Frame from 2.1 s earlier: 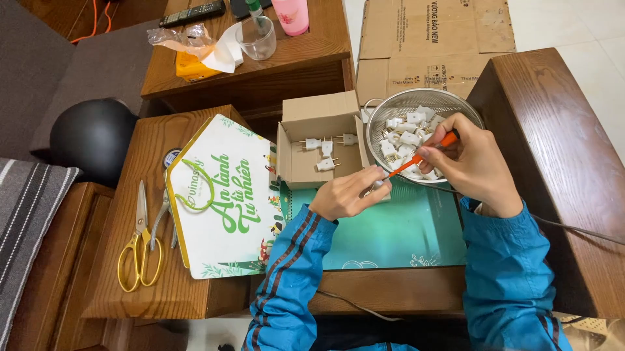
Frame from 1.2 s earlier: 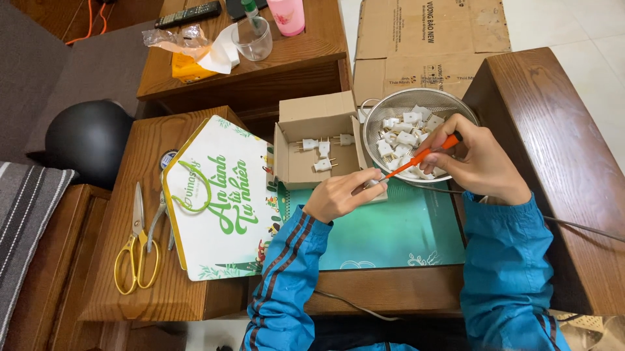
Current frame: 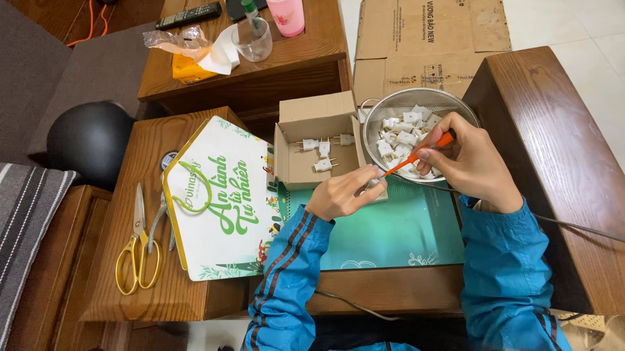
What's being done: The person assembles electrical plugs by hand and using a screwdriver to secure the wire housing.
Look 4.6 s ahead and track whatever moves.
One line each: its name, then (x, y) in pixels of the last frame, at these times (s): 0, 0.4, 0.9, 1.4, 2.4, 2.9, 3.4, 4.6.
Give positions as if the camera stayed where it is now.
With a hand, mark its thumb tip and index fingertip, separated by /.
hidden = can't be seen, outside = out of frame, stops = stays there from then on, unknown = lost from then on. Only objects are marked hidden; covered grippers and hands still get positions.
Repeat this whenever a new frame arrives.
right hand: (419, 148)/(434, 147) (421, 146)/(437, 145) (418, 152)/(425, 139) stops

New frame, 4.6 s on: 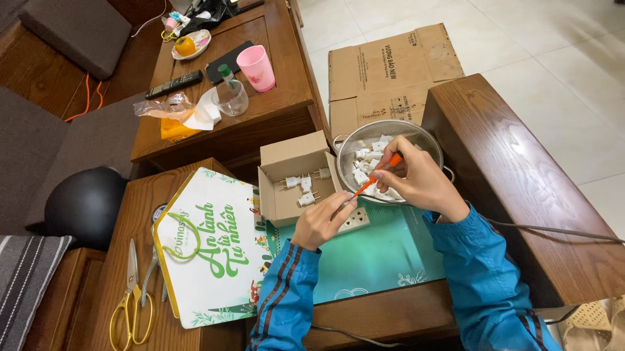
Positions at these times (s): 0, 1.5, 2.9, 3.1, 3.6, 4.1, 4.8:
orange screwdriver: (376, 177) (408, 156) (435, 183) (436, 182) (404, 175) (406, 180) (408, 187)
white plug with dark cord: (344, 203) (328, 184) (349, 200) (349, 200) (354, 205) (355, 210) (361, 219)
left hand: (347, 207)/(356, 202) (329, 188)/(321, 171) (352, 211)/(352, 196) (352, 211)/(353, 196) (361, 216)/(360, 200) (363, 219)/(359, 205) (367, 229)/(363, 214)
right hand: (379, 176)/(382, 164) (404, 146)/(417, 124) (398, 211)/(396, 190) (406, 201)/(404, 194) (383, 195)/(383, 194) (383, 201)/(383, 198) (385, 209)/(385, 206)

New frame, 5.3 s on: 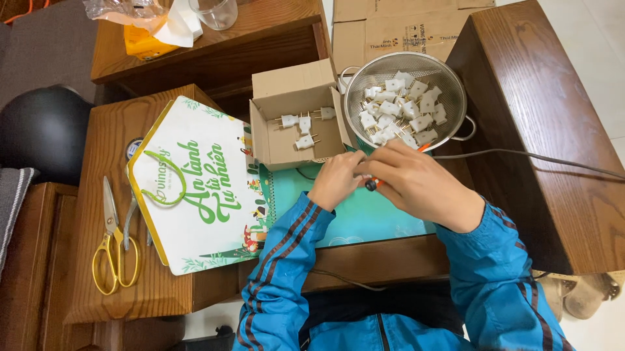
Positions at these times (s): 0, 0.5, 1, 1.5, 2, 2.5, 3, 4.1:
orange screwdriver: (400, 164) (360, 174) (292, 196) (282, 197) (281, 205) stops
left hand: (363, 179)/(364, 163) (312, 146)/(322, 137) (290, 204)/(287, 201) (294, 206)/(291, 199) (383, 180)/(348, 159) (428, 191)/(408, 155) (342, 254)/(318, 213) (367, 299)/(378, 287)
right hand: (371, 185)/(369, 179) (346, 181)/(344, 172) (317, 201)/(314, 193) (301, 219)/(304, 217) (315, 251)/(290, 213) (222, 302)/(215, 290) (327, 244)/(307, 201) (385, 262)/(379, 268)

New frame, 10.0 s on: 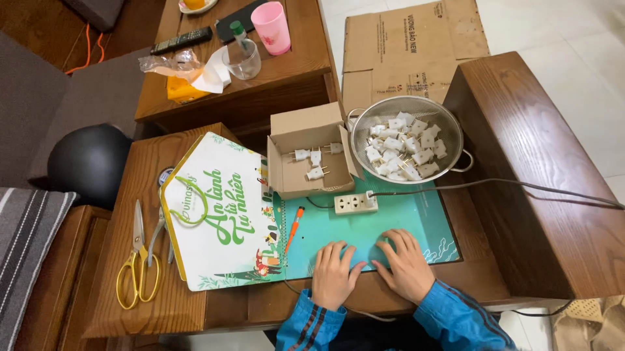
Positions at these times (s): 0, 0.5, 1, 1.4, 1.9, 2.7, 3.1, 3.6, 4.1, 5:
left hand: (365, 264)/(353, 252) (367, 265)/(356, 239) (367, 263)/(356, 238) (367, 264)/(356, 236) (366, 267)/(356, 236) (362, 255)/(352, 238) (361, 256)/(353, 239) (360, 254)/(353, 240) stops
right hand: (372, 261)/(379, 247) (377, 258)/(380, 230) (377, 258)/(380, 230) (376, 259)/(381, 228) (377, 259)/(380, 229) (381, 254)/(383, 232) (381, 254)/(382, 234) (382, 253)/(385, 236) stops

